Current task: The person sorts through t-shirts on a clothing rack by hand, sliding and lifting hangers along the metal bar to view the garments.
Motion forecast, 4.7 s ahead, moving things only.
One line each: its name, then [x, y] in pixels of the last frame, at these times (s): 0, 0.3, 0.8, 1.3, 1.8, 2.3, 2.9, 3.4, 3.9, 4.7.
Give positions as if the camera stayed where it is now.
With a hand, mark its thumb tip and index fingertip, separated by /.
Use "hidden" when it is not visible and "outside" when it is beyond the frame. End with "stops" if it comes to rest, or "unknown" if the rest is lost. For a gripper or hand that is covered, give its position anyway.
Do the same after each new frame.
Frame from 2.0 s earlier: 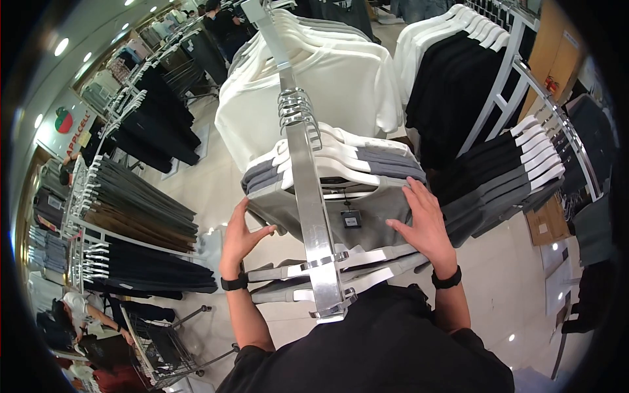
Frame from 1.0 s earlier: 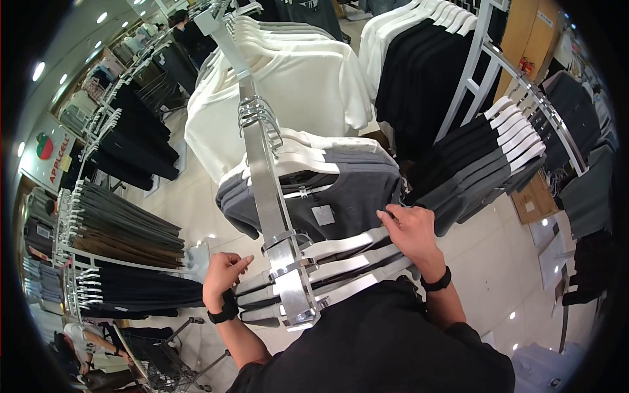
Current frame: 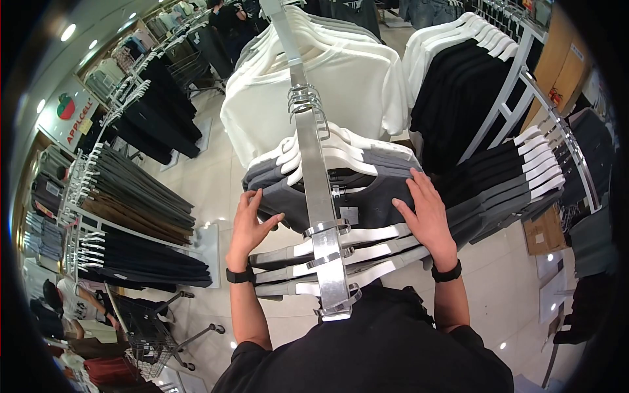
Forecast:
dark gray t-shirt on white hanger: [336, 199] [336, 201] [338, 202] [339, 204] [339, 215] [339, 231] [340, 244] [325, 246] stops
dark gray t-shirt on white hanger: [333, 160] [333, 160] [333, 160] [333, 160] [333, 160] [333, 160] [333, 160] [324, 186] [314, 199] [306, 234]
left hand: [280, 217]/[260, 189] [280, 217]/[261, 192] [279, 221]/[262, 198] [272, 218]/[261, 206] [264, 215]/[251, 229] [272, 228]/[260, 231] [275, 249]/[262, 229] [283, 233]/[256, 177] [275, 233]/[258, 192] [263, 234]/[260, 242]
right hand: [397, 202]/[409, 181] [398, 202]/[410, 183] [399, 203]/[411, 184] [403, 204]/[414, 189] [413, 205]/[420, 206] [408, 211]/[417, 209] [415, 223]/[421, 215] [404, 202]/[413, 173] [400, 192]/[414, 176] [394, 222]/[401, 223]

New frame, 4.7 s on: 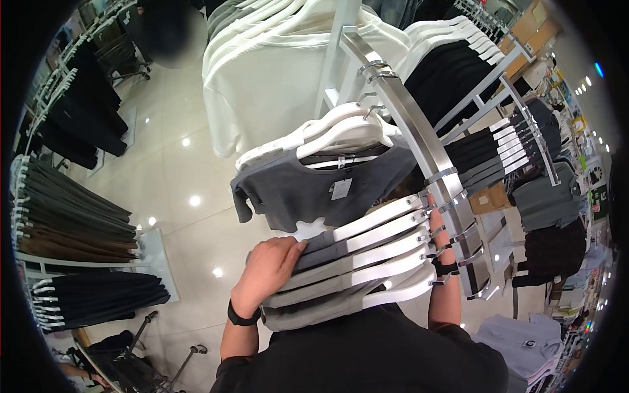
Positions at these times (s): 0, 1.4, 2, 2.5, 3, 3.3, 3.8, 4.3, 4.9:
dark gray t-shirt on white hanger: [344, 231] [358, 223] stops
dark gray t-shirt on white hanger: [324, 187] [354, 192] [354, 219] [345, 216] [351, 209] stops
white patterned polo shirt on hanger: [314, 138] [314, 138] [314, 138] [314, 138] [328, 166] [328, 166] [331, 167] [334, 169] [335, 170]
left hand: [302, 244]/[292, 254] [290, 216]/[274, 201] [306, 223]/[292, 241] [300, 222]/[288, 224] [300, 212]/[264, 152] [300, 204]/[266, 147] [298, 208]/[273, 153] [298, 211]/[274, 163] [301, 218]/[275, 169]
right hand: [418, 203]/[422, 204] [421, 169]/[426, 155] [422, 175]/[427, 189] [418, 167]/[419, 167] [411, 162]/[417, 138] [406, 162]/[410, 139] [409, 161]/[415, 142] [411, 162]/[419, 149] [412, 161]/[417, 150]

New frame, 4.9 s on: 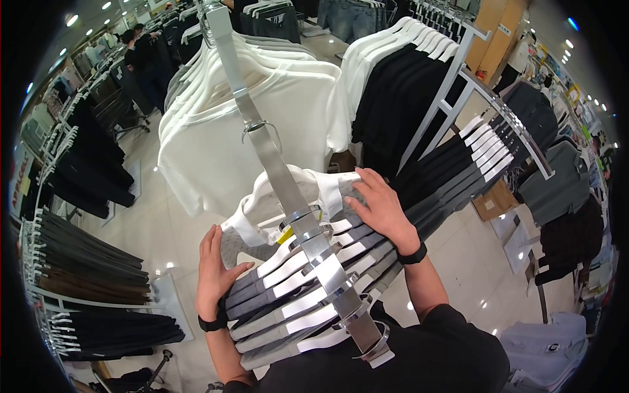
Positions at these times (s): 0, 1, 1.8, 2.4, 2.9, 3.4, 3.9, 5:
dark gray t-shirt on white hanger: [302, 264] [302, 264] [302, 264] [302, 264] [302, 264] [302, 264] [302, 256] [290, 235]
dark gray t-shirt on white hanger: [297, 252] [297, 252] [297, 252] [297, 252] [294, 250] [295, 247] [284, 220] [280, 190]
white patterned polo shirt on hanger: [290, 216] [297, 239] [298, 245] [294, 229] [289, 201] [278, 177] stops
left hand: [248, 267]/[219, 227] [251, 303]/[228, 266] [265, 312]/[249, 269] [240, 250]/[233, 245] [229, 236]/[221, 224] [238, 281]/[233, 275] [218, 231]/[206, 225] [222, 242]/[212, 244]
right hand: [349, 200]/[356, 186] [371, 216]/[375, 211] [362, 235]/[357, 217] [367, 214]/[374, 196] [366, 233]/[373, 217] [365, 228]/[370, 211] [349, 219]/[356, 209] [363, 236]/[368, 219]

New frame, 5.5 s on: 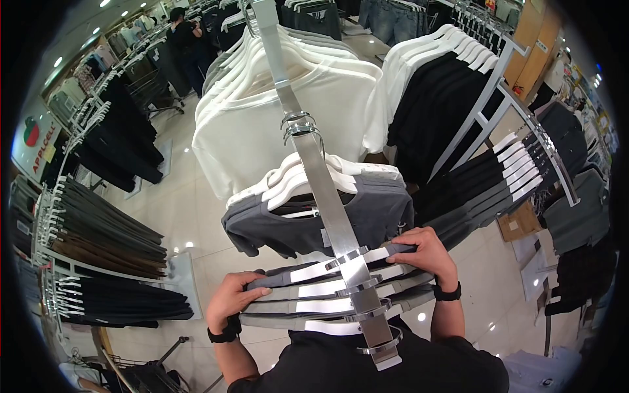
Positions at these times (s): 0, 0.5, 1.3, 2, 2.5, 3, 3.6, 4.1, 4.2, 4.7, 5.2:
light gray t-shirt on white hanger: [334, 288] [334, 288] [334, 288] [332, 283] [323, 247] [320, 220] stops
light gray t-shirt on white hanger: [336, 306] [336, 306] [336, 306] [336, 306] [336, 306] [335, 299] [323, 257] [323, 248] stops
light gray t-shirt on white hanger: [339, 326] [339, 326] [339, 326] [339, 326] [339, 326] [339, 326] [339, 326] [334, 304] [332, 302] [348, 251] [363, 240]
dark gray t-shirt on white hanger: [330, 267] [328, 256] [318, 228] [317, 203] stops
left hand: [269, 291]/[266, 280] [265, 271]/[259, 261] [254, 254]/[239, 243] [265, 292]/[261, 282] [247, 255]/[232, 241] [276, 316]/[272, 298] [251, 270]/[232, 254] [284, 329]/[283, 306] [285, 324]/[282, 301] [280, 262]/[265, 253] [271, 264]/[255, 259]
right hand: [390, 260]/[393, 243] [386, 246]/[392, 228] [382, 262]/[381, 236] [409, 276]/[403, 261] [400, 242]/[407, 220] [404, 289]/[397, 274] [402, 254]/[405, 240] [404, 306]/[397, 286] [404, 302]/[397, 282] [376, 236]/[391, 220] [378, 232]/[393, 214]

